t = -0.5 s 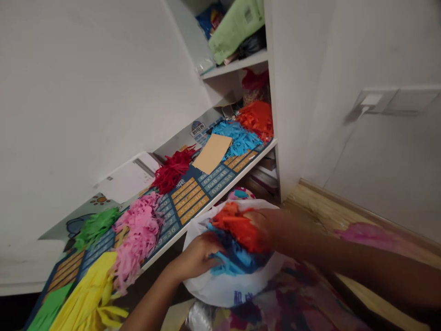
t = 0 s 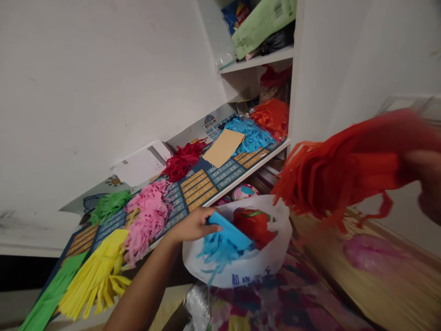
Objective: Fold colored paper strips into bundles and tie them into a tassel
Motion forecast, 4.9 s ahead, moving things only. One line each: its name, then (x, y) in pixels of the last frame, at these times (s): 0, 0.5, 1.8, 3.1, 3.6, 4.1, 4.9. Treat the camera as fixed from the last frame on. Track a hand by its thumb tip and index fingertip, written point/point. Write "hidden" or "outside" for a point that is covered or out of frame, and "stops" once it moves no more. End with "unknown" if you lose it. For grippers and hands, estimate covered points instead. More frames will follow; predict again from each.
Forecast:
white plastic bag: (238, 248) (233, 250) (218, 223) (315, 196) hidden hidden hidden
orange fringed paper bundle: hidden (316, 201) (210, 137) stops
pink fringed paper bundle: (147, 216) (147, 216) (147, 216) (147, 216) (147, 216) (147, 216) (155, 211)
blue fringed paper bundle: (224, 241) (240, 237) (239, 223) (302, 192) hidden hidden hidden
left hand: (224, 228)/(220, 226) (299, 206)/(284, 163) (184, 246)/(187, 243) (247, 177)/(252, 182) unknown

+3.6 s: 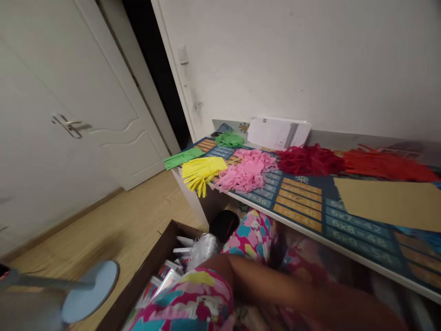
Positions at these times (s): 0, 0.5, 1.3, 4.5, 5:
yellow fringed paper bundle: (203, 172) (203, 172) (203, 172) (229, 200) (230, 199)
pink fringed paper bundle: (246, 170) (246, 170) (252, 168) (269, 130) (269, 130)

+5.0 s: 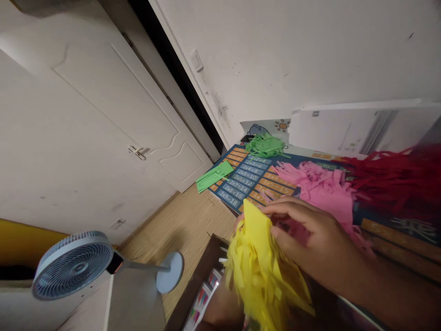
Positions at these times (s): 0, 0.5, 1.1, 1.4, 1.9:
yellow fringed paper bundle: (263, 265) (262, 244) (283, 208) (310, 219) (283, 236)
right hand: (274, 223)/(261, 214) (278, 232)/(251, 219) (327, 221)/(294, 201) (361, 232)/(312, 214) (285, 210)/(271, 209)

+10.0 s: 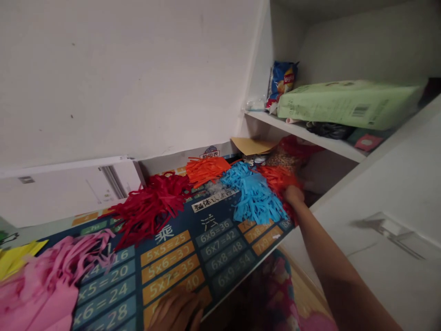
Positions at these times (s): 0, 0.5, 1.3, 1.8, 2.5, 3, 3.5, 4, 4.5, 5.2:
orange fringed paper sheet: (280, 181) (281, 182) (282, 173) (288, 220) (256, 234) (270, 214) outside outside (171, 303) (157, 291)
right hand: (280, 189)/(285, 188) (292, 171)/(294, 171) (287, 148)/(286, 151) (268, 204)/(282, 201) (255, 207)/(255, 208) unknown

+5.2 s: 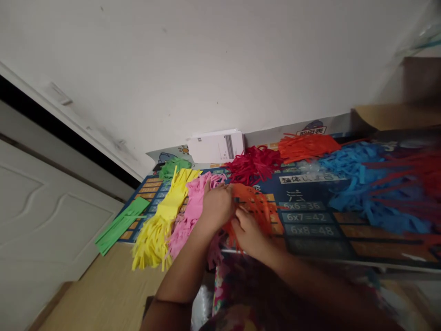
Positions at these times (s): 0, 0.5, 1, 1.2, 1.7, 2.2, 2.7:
orange fringed paper sheet: (249, 210) (234, 194) (280, 220) (277, 220) (270, 213) stops
left hand: (229, 195)/(233, 189) (211, 211)/(221, 190) (274, 230)/(274, 218) (269, 229)/(272, 220) (261, 215)/(259, 214) (259, 208)/(259, 209) (258, 209)/(257, 210)

